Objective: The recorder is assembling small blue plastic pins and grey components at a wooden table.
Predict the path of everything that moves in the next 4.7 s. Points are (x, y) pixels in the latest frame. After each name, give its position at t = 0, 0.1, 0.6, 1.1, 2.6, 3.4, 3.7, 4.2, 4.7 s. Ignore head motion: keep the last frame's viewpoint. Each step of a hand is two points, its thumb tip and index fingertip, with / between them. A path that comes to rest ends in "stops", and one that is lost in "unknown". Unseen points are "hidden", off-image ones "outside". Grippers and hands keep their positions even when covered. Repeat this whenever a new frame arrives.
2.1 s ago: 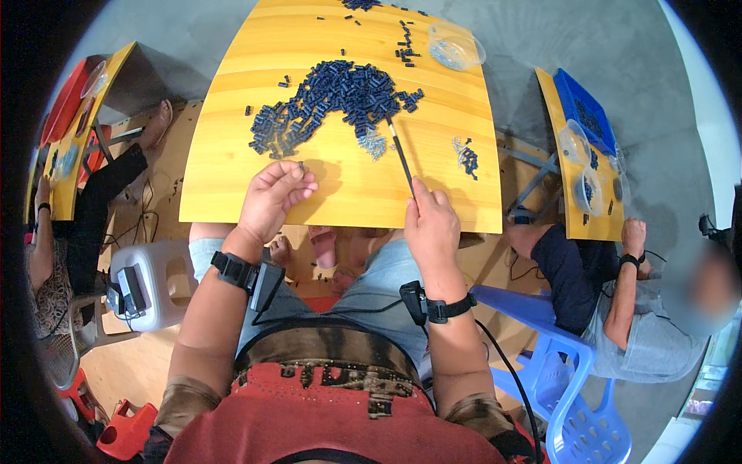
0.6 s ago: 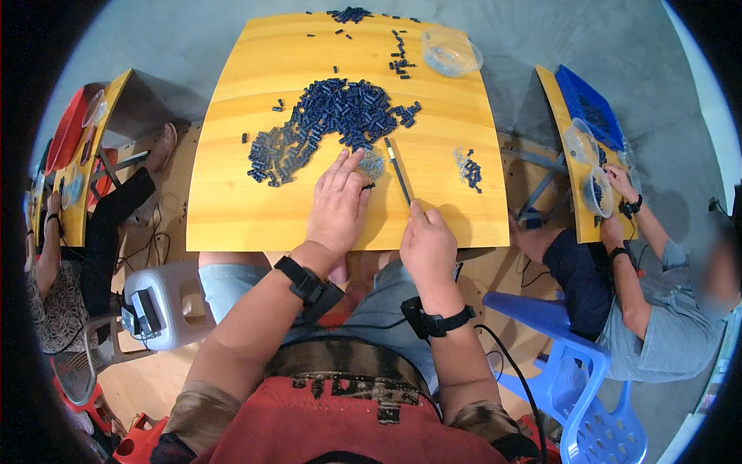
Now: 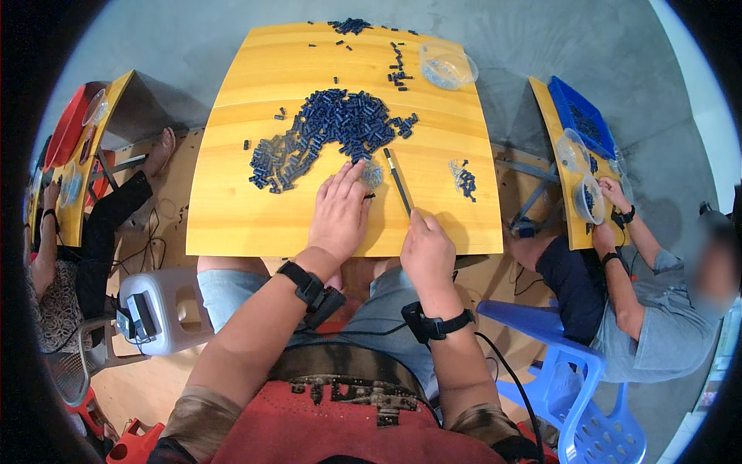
thin black stick with pale band: (406, 203) (409, 200) (403, 206) (418, 192) (413, 140) stops
right hand: (411, 231)/(415, 213) (413, 232)/(417, 214) (411, 237)/(414, 219) (421, 215)/(424, 201) outside (563, 422)/(589, 387) (386, 168)/(388, 167) stops

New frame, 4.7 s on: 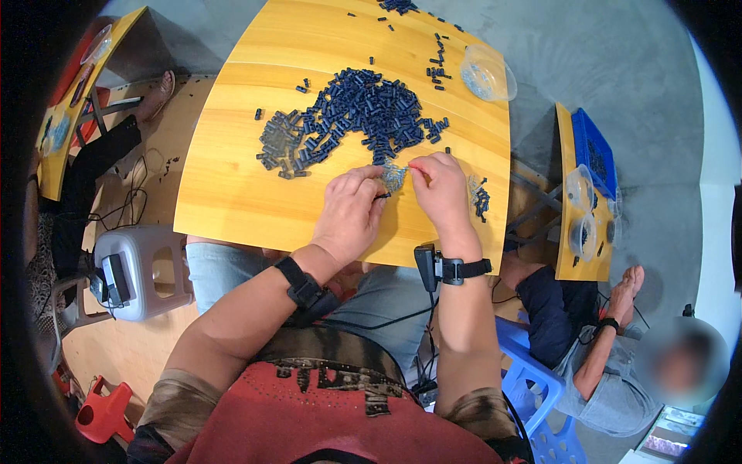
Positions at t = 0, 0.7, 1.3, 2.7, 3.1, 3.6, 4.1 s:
small blue plastic pin: (384, 196) (383, 191) (379, 190) (357, 187) (346, 176) stops
small grey metal spring piece: (406, 169) (418, 179) (414, 195) (403, 208) (390, 217) (384, 217) (376, 227)
left hand: (378, 205)/(380, 194) (377, 202)/(378, 190) (373, 198)/(370, 191) (352, 194)/(351, 187) (341, 183)/(336, 175) (345, 204)/(341, 190) (369, 234)/(371, 228)
right hand: (414, 172)/(415, 169) (417, 185)/(415, 184) (427, 205)/(427, 204) (403, 215)/(401, 211) (393, 224)/(390, 223) (387, 226)/(384, 222) (378, 235)/(374, 234)

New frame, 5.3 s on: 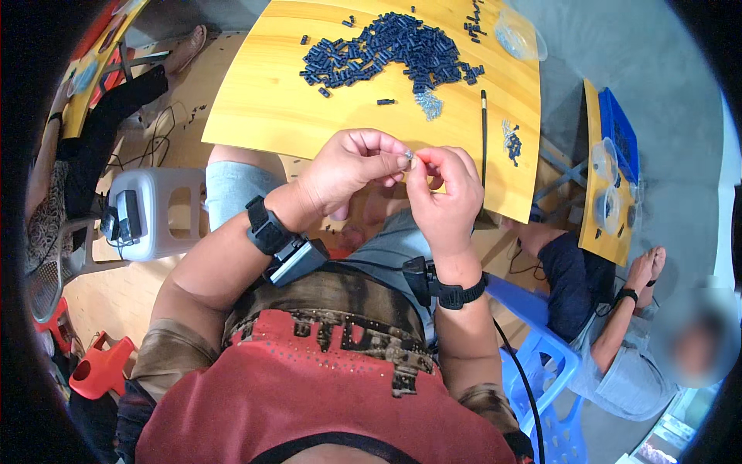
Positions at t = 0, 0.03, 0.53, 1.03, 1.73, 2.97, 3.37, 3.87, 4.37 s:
small grey metal spring piece: (409, 154) (409, 154) (412, 154) (415, 155) (415, 158) (408, 187) (405, 191) (401, 187) (412, 165)
left hand: (403, 162)/(405, 161) (403, 162)/(405, 161) (407, 161)/(408, 161) (409, 158)/(415, 150) (409, 166)/(417, 159) (396, 175)/(403, 190) (395, 179)/(402, 194) (394, 176)/(398, 196) (406, 173)/(410, 161)
right hand: (416, 165)/(422, 161) (416, 165)/(423, 161) (422, 166)/(425, 161) (419, 169)/(425, 165) (419, 168)/(424, 166) (418, 188)/(421, 183) (417, 192)/(419, 187) (412, 192)/(417, 187) (416, 170)/(418, 167)

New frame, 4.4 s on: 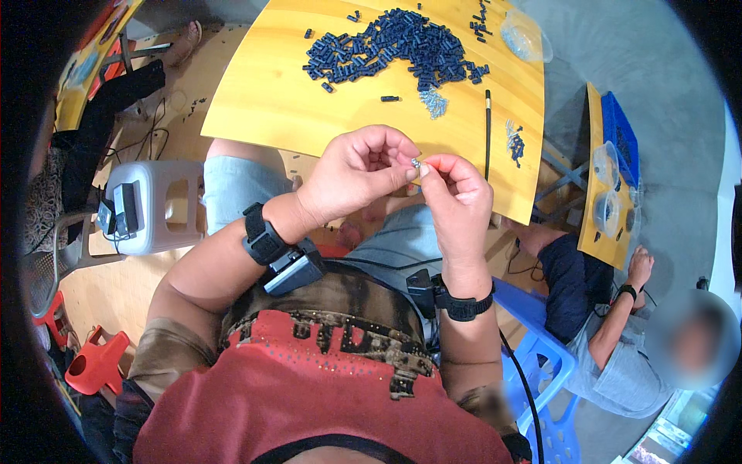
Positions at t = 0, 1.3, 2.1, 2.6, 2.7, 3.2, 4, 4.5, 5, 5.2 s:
small grey metal spring piece: (416, 164) (407, 150) (406, 155) (405, 153) (405, 153) (406, 153) (407, 155) (408, 155) hidden hidden
left hand: (410, 172)/(415, 159) (402, 158)/(407, 152) (398, 160)/(408, 158) (397, 156)/(408, 157) (397, 157)/(408, 158) (401, 161)/(407, 161) (400, 156)/(404, 161) (405, 156)/(408, 159) (401, 161)/(406, 161) (399, 168)/(405, 167)
right hand: (420, 168)/(422, 166) (415, 166)/(421, 162) (411, 172)/(417, 161) (411, 171)/(416, 158) (412, 173)/(416, 158) (411, 176)/(416, 159) (409, 176)/(413, 158) (409, 175)/(414, 156) (408, 173)/(414, 165) (408, 179)/(413, 170)

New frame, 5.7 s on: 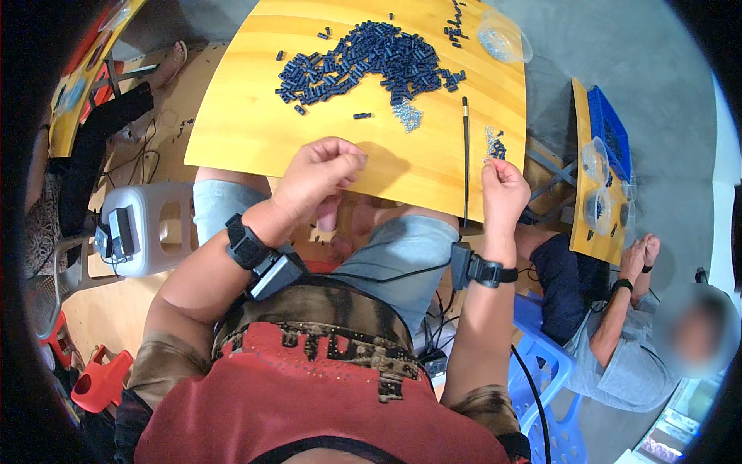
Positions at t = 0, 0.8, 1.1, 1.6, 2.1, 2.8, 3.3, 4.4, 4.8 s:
small blue plastic pin: (362, 116) (362, 116) (362, 116) (362, 116) (360, 113) (357, 142) (358, 180) hidden hidden
left hand: (358, 160)/(359, 162) (331, 139)/(331, 140) (331, 137)/(335, 138) (328, 138)/(334, 138) (330, 140)/(337, 142) (347, 147)/(355, 149) (349, 178)/(356, 182) (357, 214)/(360, 221) (353, 230)/(351, 233)
right hand: (485, 166)/(485, 164) (495, 151)/(497, 151) (482, 148)/(483, 146) (380, 127)/(380, 117) (371, 124)/(371, 118) (367, 152)/(368, 138) (362, 190)/(366, 177) (362, 228)/(365, 218) (350, 238)/(360, 232)

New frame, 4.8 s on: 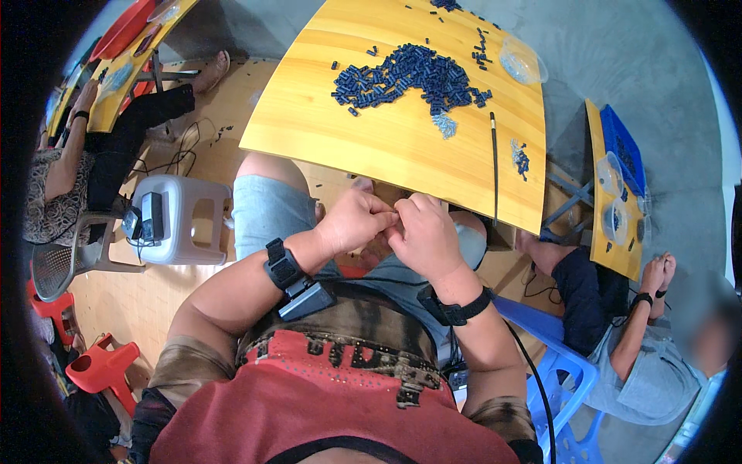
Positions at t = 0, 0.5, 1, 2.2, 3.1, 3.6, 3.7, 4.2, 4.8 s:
small blue plastic pin: hidden hidden hidden hidden hidden (402, 112) (405, 118) (397, 141) (407, 159)
left hand: (395, 220)/(392, 225) (386, 234)/(390, 240) (383, 250)/(383, 254) (392, 234)/(393, 238) (372, 189)/(382, 193) (373, 172)/(381, 177) (374, 170)/(382, 175) (391, 146)/(395, 151) (399, 166)/(405, 165)
right hand: (392, 226)/(403, 220) (394, 242)/(399, 237) (385, 260)/(393, 259) (525, 235)/(529, 230) (408, 107)/(405, 103) (407, 114)/(407, 113) (408, 123)/(409, 121) (401, 151)/(401, 146) (415, 162)/(417, 156)

